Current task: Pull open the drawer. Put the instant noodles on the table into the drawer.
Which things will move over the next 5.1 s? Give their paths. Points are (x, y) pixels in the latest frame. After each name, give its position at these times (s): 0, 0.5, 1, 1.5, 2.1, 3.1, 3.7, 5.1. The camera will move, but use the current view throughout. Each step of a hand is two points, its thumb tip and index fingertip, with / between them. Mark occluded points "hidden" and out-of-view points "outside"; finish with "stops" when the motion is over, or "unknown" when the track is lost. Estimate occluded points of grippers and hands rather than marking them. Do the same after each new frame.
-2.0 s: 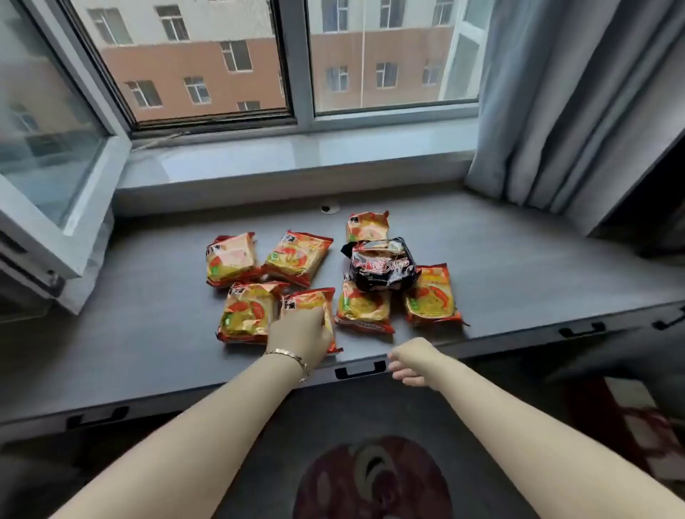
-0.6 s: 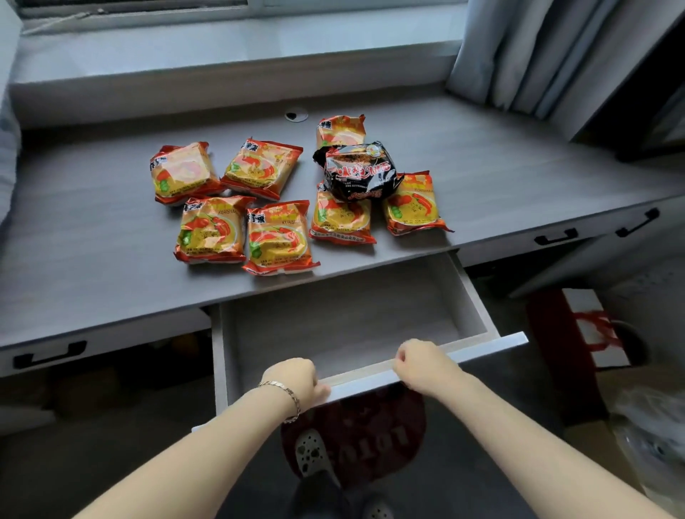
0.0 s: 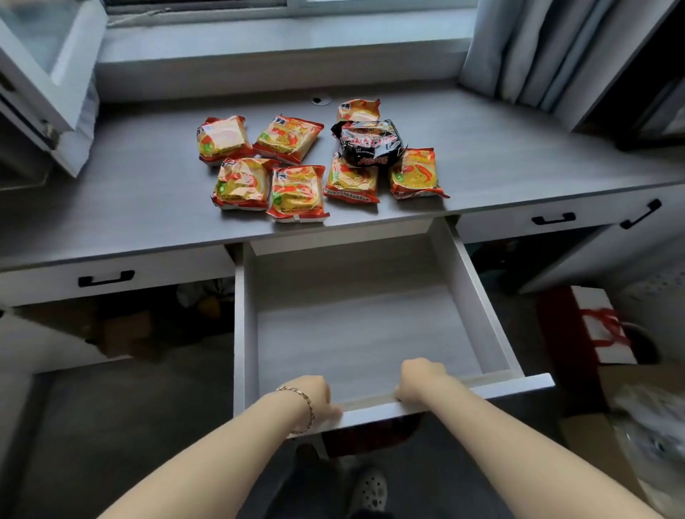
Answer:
orange instant noodle packet: (242, 183) (242, 183) (252, 180) (258, 191) (284, 269) (268, 266) stops
orange instant noodle packet: (298, 193) (298, 193) (294, 191) (319, 209) (322, 283) (312, 254) stops
orange instant noodle packet: (288, 139) (288, 139) (288, 139) (288, 139) (288, 139) (288, 139) (288, 133) (327, 319)
orange instant noodle packet: (352, 180) (352, 180) (352, 180) (352, 180) (352, 180) (352, 180) (335, 179) (334, 311)
left hand: (338, 407)/(319, 416) (254, 204)/(256, 199) (271, 181)/(240, 152) (278, 203)/(259, 160) (297, 279)/(278, 256) (282, 181)/(287, 173) (304, 160)/(292, 129) (323, 198)/(335, 177)
right hand: (403, 383)/(407, 380) (320, 235)/(323, 238) (275, 199)/(326, 188) (300, 225)/(336, 203) (320, 285)/(341, 280) (335, 198)/(347, 193) (312, 187)/(359, 182) (361, 302)/(393, 315)

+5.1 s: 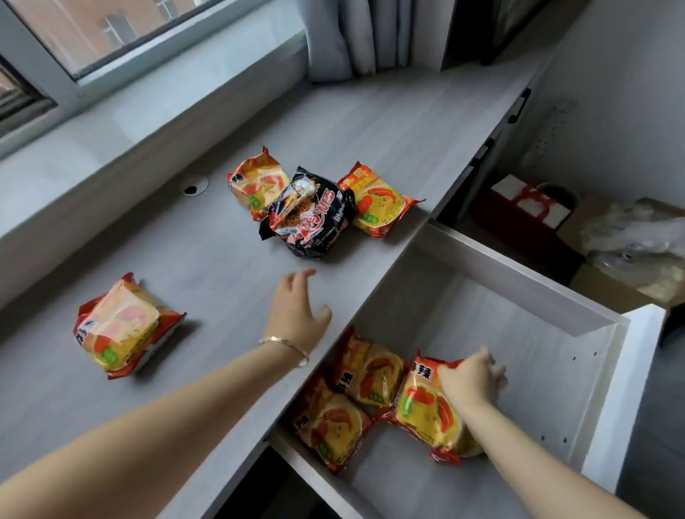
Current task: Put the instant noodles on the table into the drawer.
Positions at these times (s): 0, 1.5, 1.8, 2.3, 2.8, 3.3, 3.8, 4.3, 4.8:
orange instant noodle packet: (123, 325) (123, 325) (123, 325) (123, 325) (135, 313) (162, 256) (302, 305) (410, 400) (463, 390)
orange instant noodle packet: (430, 405) (440, 426) stops
orange instant noodle packet: (376, 200) (479, 375) (470, 365) (489, 342) stops
orange instant noodle packet: (259, 184) (259, 184) (259, 184) (259, 184) (259, 184) (257, 196) (416, 316) (480, 378) (495, 384)
black instant noodle packet: (308, 213) (422, 354) (404, 380) (400, 385) (400, 385) (400, 385) (400, 385) (400, 385) (394, 391)
left hand: (326, 304)/(314, 269) (434, 394)/(412, 298) (426, 420)/(395, 345) (259, 289)/(243, 259) (171, 321)/(153, 278) (202, 263)/(178, 222) (348, 334)/(324, 266) (443, 423)/(413, 351) (396, 394)/(358, 337)
right hand: (443, 370)/(476, 353) (448, 381)/(492, 371) (461, 369)/(474, 368) (347, 292)/(344, 291) (239, 231)/(244, 212) (241, 216)/(279, 188) (386, 346)/(438, 312) (444, 375)/(452, 361) (470, 386)/(478, 363)

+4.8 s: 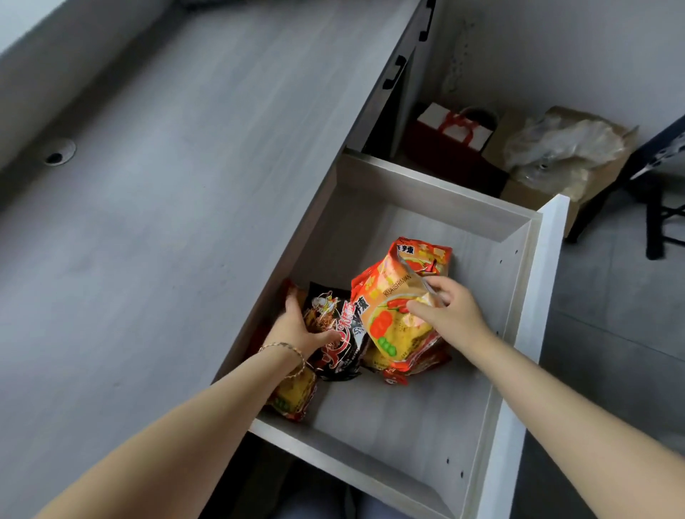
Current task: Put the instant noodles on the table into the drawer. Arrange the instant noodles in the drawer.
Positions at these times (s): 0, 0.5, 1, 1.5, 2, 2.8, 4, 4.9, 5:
orange instant noodle packet: (287, 387) (287, 387) (284, 384) (284, 378) (275, 372) (254, 398) hidden hidden hidden
orange instant noodle packet: (296, 311) (296, 311) (296, 311) (296, 311) (290, 317) (288, 360) (266, 366) (271, 371) (272, 373)
orange instant noodle packet: (396, 310) (398, 300) (367, 369) (344, 408) (353, 409) (353, 409) (353, 409) (357, 413) (358, 413)
orange instant noodle packet: (387, 362) (387, 362) (387, 362) (387, 362) (387, 362) (387, 362) (381, 327) (408, 334) (408, 334)
orange instant noodle packet: (431, 300) (446, 302) (458, 304) stops
black instant noodle packet: (335, 330) (352, 323) (353, 263) stops
left hand: (339, 332)/(294, 287) (367, 315)/(328, 295) (305, 374)/(317, 329) (302, 373)/(311, 327) (274, 391)/(273, 342) (265, 388)/(258, 376) (302, 384)/(309, 340) (296, 383)/(302, 348) (296, 383)/(303, 349)
right hand: (405, 306)/(410, 282) (411, 293)/(415, 269) (377, 364)/(370, 340) (353, 392)/(357, 380) (303, 332)/(303, 285) (291, 339)/(306, 344) (372, 315)/(423, 306) (343, 390)/(349, 351) (342, 384)/(357, 360)

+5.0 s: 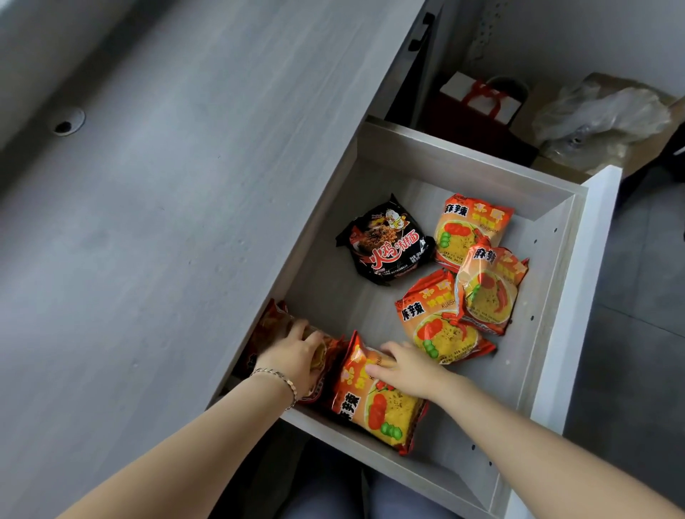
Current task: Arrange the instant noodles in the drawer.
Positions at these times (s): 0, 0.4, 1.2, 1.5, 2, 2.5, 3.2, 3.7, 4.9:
orange instant noodle packet: (291, 353) (279, 345) (305, 355) (305, 357) (302, 357) (281, 348) (297, 354) stops
orange instant noodle packet: (380, 396) (376, 399) (372, 384) stops
orange instant noodle packet: (437, 318) (437, 318) (411, 314) (365, 307) (338, 297) (324, 292) (313, 292) hidden hidden
orange instant noodle packet: (471, 231) (471, 231) (471, 231) (471, 231) (471, 231) (471, 231) (471, 231) (471, 231) (407, 319)
orange instant noodle packet: (490, 286) (490, 286) (490, 286) (490, 286) (490, 286) (490, 286) (358, 284) (327, 291) (328, 292)
left hand: (316, 364)/(322, 329) (367, 394)/(371, 344) (330, 359)/(314, 306) (325, 356)/(308, 315) (324, 354)/(293, 301) (323, 361)/(335, 304) (323, 366)/(325, 315) (332, 339)/(318, 307) (352, 323)/(340, 276)
right hand: (364, 366)/(378, 342) (388, 359)/(378, 338) (390, 346)/(411, 295) (350, 332)/(359, 278) (357, 289)/(380, 288) (417, 280)/(423, 267) (354, 314)/(367, 273) (334, 283)/(350, 271) (412, 353)/(402, 295)

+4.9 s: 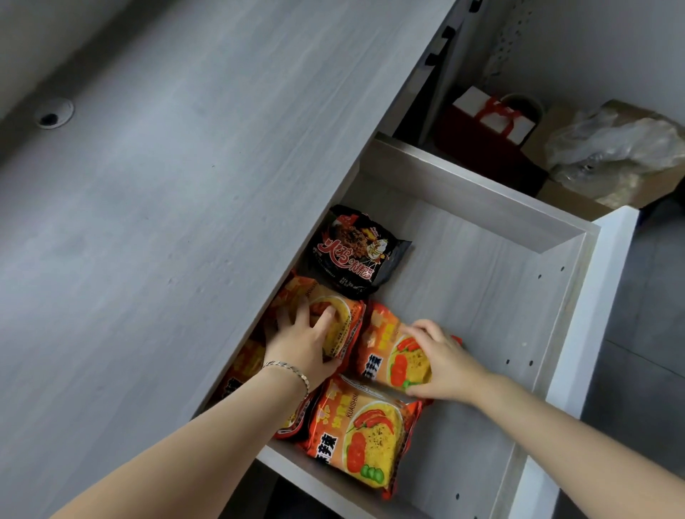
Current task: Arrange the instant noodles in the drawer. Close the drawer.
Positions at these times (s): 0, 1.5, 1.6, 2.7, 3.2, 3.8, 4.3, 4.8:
gray wooden drawer: (423, 332) (423, 332) (423, 332) (423, 332) (423, 332) (419, 334) (401, 298) (317, 281)
black instant noodle packet: (355, 251) (366, 251) (352, 247) (345, 241) (345, 235) (409, 253) (409, 253) hidden
left hand: (342, 354)/(333, 301) (353, 320)/(331, 281) (353, 321)/(330, 281) (364, 279)/(352, 227) (358, 277)/(342, 253) (572, 358)/(525, 351) (498, 353)/(485, 350) (322, 297)/(326, 312)
right hand: (403, 391)/(397, 324) (389, 249)/(385, 220) (374, 239)/(382, 215) (409, 274)/(414, 256) (433, 271)/(424, 262) (595, 300)/(597, 294) (538, 290)/(536, 297) (360, 235)/(361, 221)

